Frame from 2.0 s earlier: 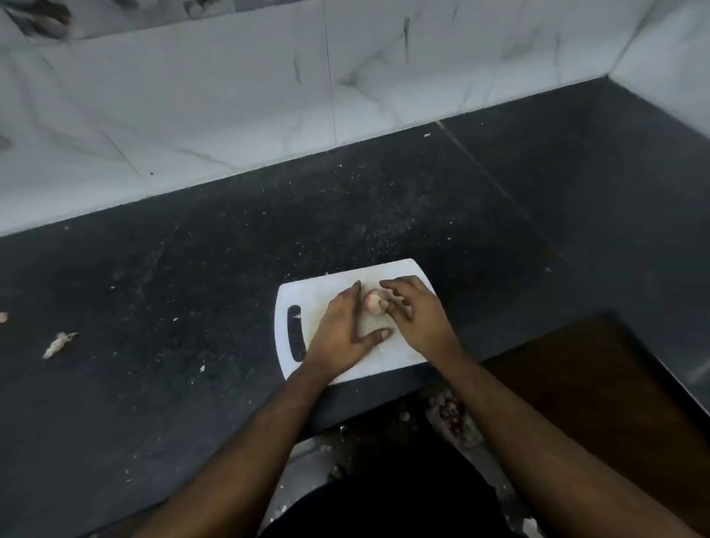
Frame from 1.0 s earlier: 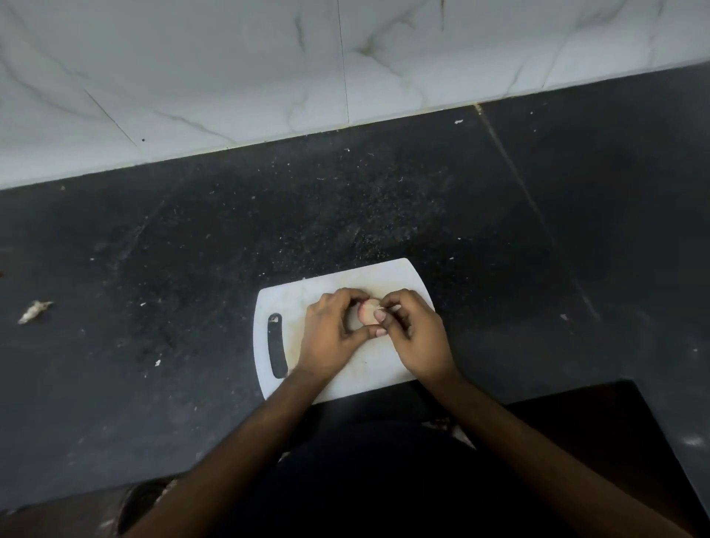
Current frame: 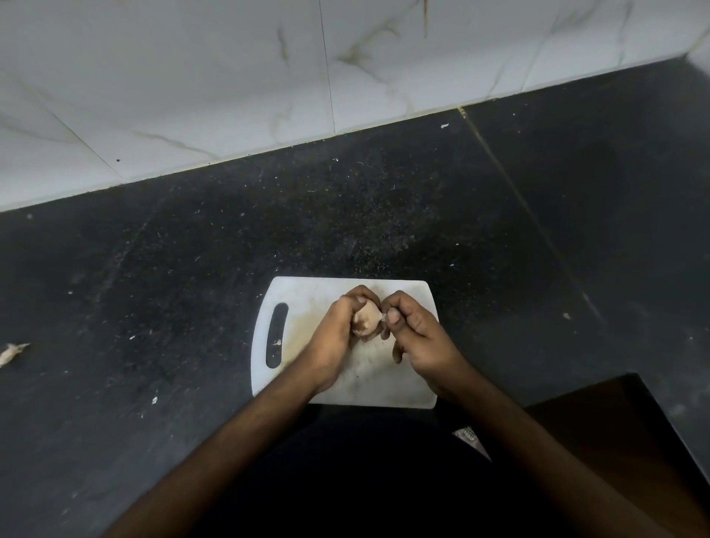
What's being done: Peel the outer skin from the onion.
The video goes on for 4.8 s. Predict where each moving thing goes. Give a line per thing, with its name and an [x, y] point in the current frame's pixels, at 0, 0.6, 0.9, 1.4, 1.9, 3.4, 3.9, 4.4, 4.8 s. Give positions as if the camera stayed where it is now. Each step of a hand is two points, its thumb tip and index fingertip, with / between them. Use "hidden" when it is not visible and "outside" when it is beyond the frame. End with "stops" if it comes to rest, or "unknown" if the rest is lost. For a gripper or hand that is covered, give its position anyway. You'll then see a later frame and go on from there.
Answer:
small red onion: [367, 317] [364, 319] [363, 319] [368, 316] [363, 328] [361, 332] [349, 304] [339, 294] [344, 296]
left hand: [364, 304]/[381, 313] [355, 295]/[377, 314] [353, 295]/[380, 319] [361, 312]/[376, 300] [362, 329]/[371, 318] [348, 323]/[375, 325] [340, 295]/[362, 295] [354, 303]/[357, 283] [368, 312]/[356, 281]
right hand: [386, 311]/[378, 322] [396, 316]/[387, 305] [357, 336]/[363, 304] [385, 311]/[378, 298] [385, 328]/[375, 309] [388, 312]/[382, 311] [365, 305]/[363, 291] [364, 290]/[360, 285] [363, 295]/[359, 286]

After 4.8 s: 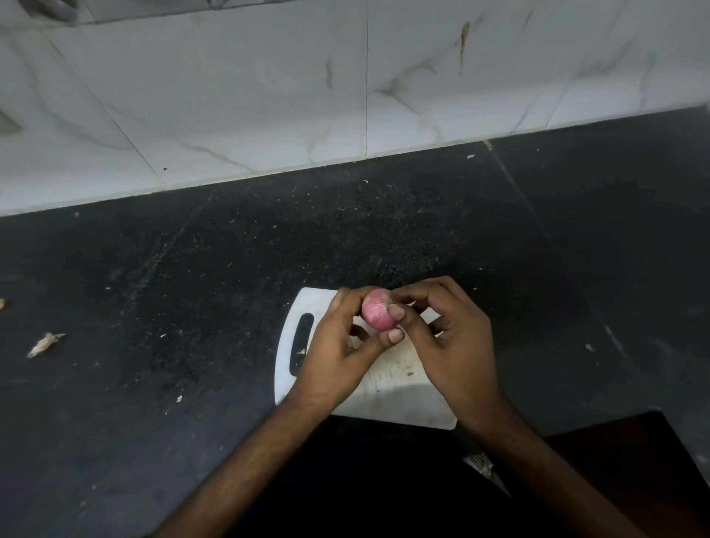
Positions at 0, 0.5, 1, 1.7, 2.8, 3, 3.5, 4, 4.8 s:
left hand: [402, 325]/[391, 295] [396, 319]/[387, 276] [402, 324]/[395, 302] [397, 313]/[389, 274] [397, 319]/[397, 297] [395, 320]/[396, 297] [386, 322]/[386, 290] [385, 323]/[373, 296] [385, 317]/[367, 290]
right hand: [397, 308]/[394, 299] [400, 306]/[396, 290] [406, 298]/[401, 305] [408, 304]/[394, 286] [412, 302]/[404, 306] [413, 297]/[402, 310] [428, 312]/[416, 311] [397, 314]/[393, 300] [398, 316]/[401, 314]

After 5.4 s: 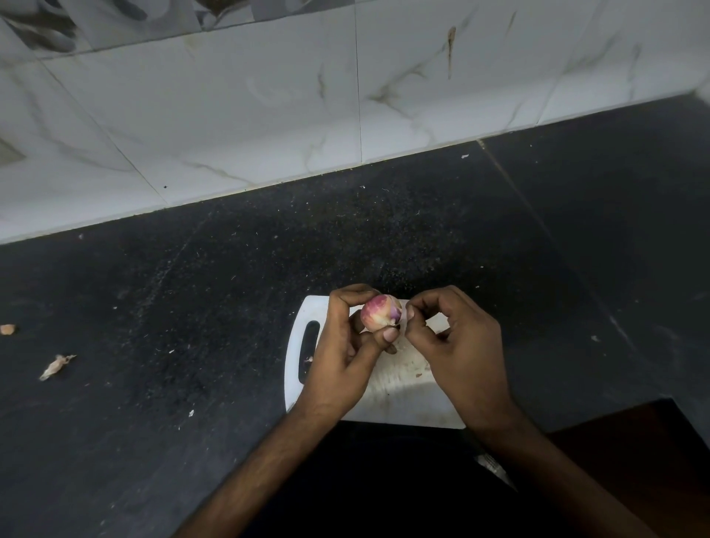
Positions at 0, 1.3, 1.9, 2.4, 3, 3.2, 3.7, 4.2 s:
small red onion: [380, 313] [382, 311] [380, 313] [380, 311] [381, 310] [383, 312] [372, 307] [362, 308]
left hand: [389, 323]/[372, 298] [389, 326]/[374, 297] [390, 332]/[368, 303] [390, 330]/[366, 300] [395, 331]/[368, 300] [393, 330]/[369, 304] [367, 315]/[372, 292] [375, 323]/[357, 294]
right hand: [409, 315]/[411, 312] [416, 318]/[405, 304] [412, 314]/[408, 301] [411, 310]/[408, 305] [405, 306]/[404, 309] [421, 297]/[417, 301] [433, 298]/[430, 307] [406, 308]/[409, 295]

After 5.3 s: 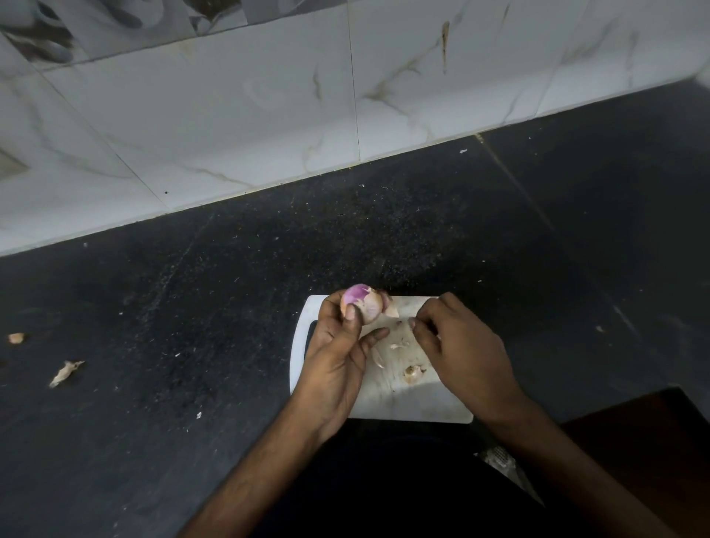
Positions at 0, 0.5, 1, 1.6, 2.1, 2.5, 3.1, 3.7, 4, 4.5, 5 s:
small red onion: [362, 303] [373, 309] [376, 308] [373, 308] [379, 311] [372, 311] [380, 316] [377, 309] [381, 310] [378, 317] [384, 319]
left hand: [355, 304]/[365, 291] [382, 316]/[374, 298] [382, 322]/[365, 293] [365, 312]/[372, 292] [371, 317]/[377, 298] [359, 312]/[375, 297] [367, 309]/[380, 294] [383, 322]/[382, 294] [387, 325]/[377, 298] [394, 338]/[383, 297] [401, 333]/[389, 306]
right hand: [412, 320]/[415, 325] [386, 311]/[389, 298] [391, 316]/[398, 302] [421, 307]/[425, 309] [404, 305]/[403, 316] [407, 336]/[406, 334] [390, 316]/[390, 302] [402, 310]/[388, 287] [407, 308]/[396, 281] [397, 323]/[399, 319] [407, 317]/[404, 322]

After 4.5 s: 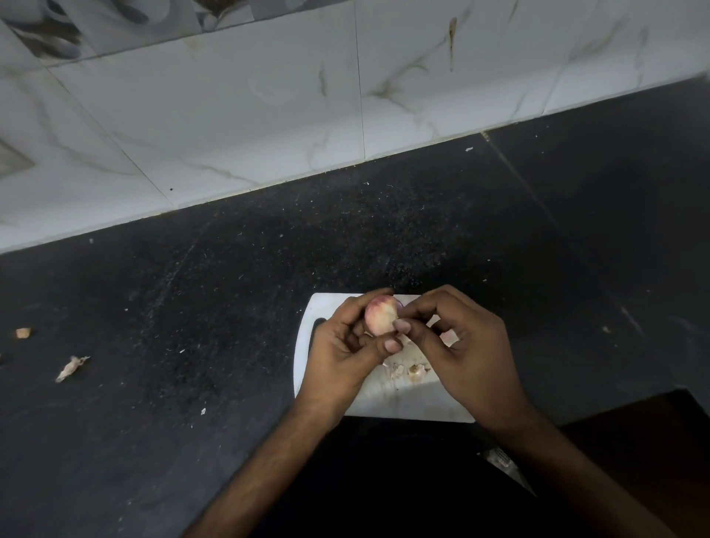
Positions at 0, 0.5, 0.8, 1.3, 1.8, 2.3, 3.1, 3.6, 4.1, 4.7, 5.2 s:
small red onion: [383, 315] [389, 317] [396, 323] [394, 321] [353, 299] [371, 314] [365, 337] [389, 325] [382, 331] [392, 344] [380, 337]
large pink piece of onion skin: hidden hidden [402, 306] [424, 302] [417, 332] [408, 401] stops
left hand: [399, 336]/[388, 296] [407, 332]/[395, 304] [403, 335]/[394, 291] [389, 334]/[388, 293] [346, 308]/[365, 296] [370, 320]/[371, 302] [355, 331]/[372, 324] [373, 319]/[389, 301] [373, 336]/[377, 315] [381, 348]/[385, 325] [369, 349]/[376, 320]
right hand: [402, 321]/[404, 317] [413, 316]/[410, 320] [424, 305]/[421, 307] [455, 294]/[449, 300] [432, 322]/[428, 329] [393, 319]/[388, 303] [393, 339]/[392, 333] [428, 313]/[430, 311] [404, 330]/[404, 312] [431, 348]/[420, 326] [422, 345]/[412, 319]

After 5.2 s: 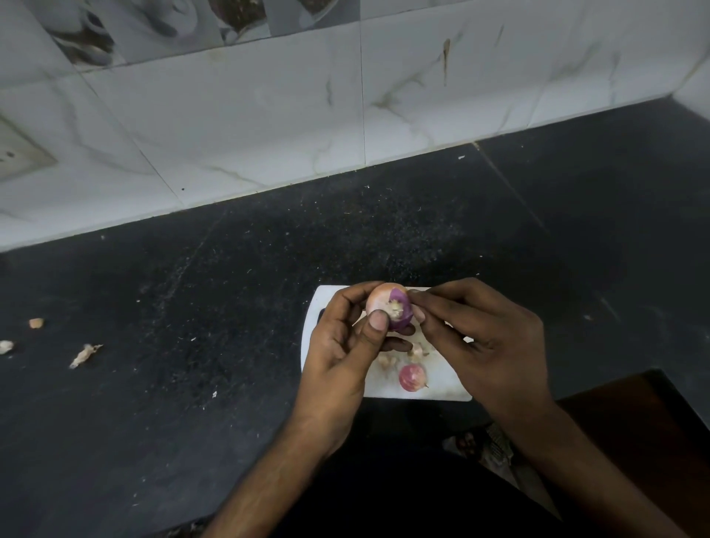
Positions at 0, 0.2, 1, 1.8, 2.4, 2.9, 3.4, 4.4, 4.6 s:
small red onion: [389, 305] [379, 303] [370, 279] [372, 277] [375, 284] [354, 278] [367, 280] [376, 287] [366, 301]
left hand: [382, 312]/[385, 291] [371, 310]/[376, 289] [355, 275]/[371, 251] [356, 280]/[370, 252] [358, 285]/[374, 259] [345, 275]/[357, 260] [370, 272]/[371, 258] [362, 286]/[378, 260] [352, 288]/[386, 277]
right hand: [426, 313]/[417, 290] [417, 307]/[407, 289] [402, 282]/[396, 267] [398, 268]/[398, 268] [399, 261]/[392, 236] [409, 283]/[391, 275] [400, 285]/[391, 266] [417, 270]/[412, 268] [420, 270]/[413, 271]

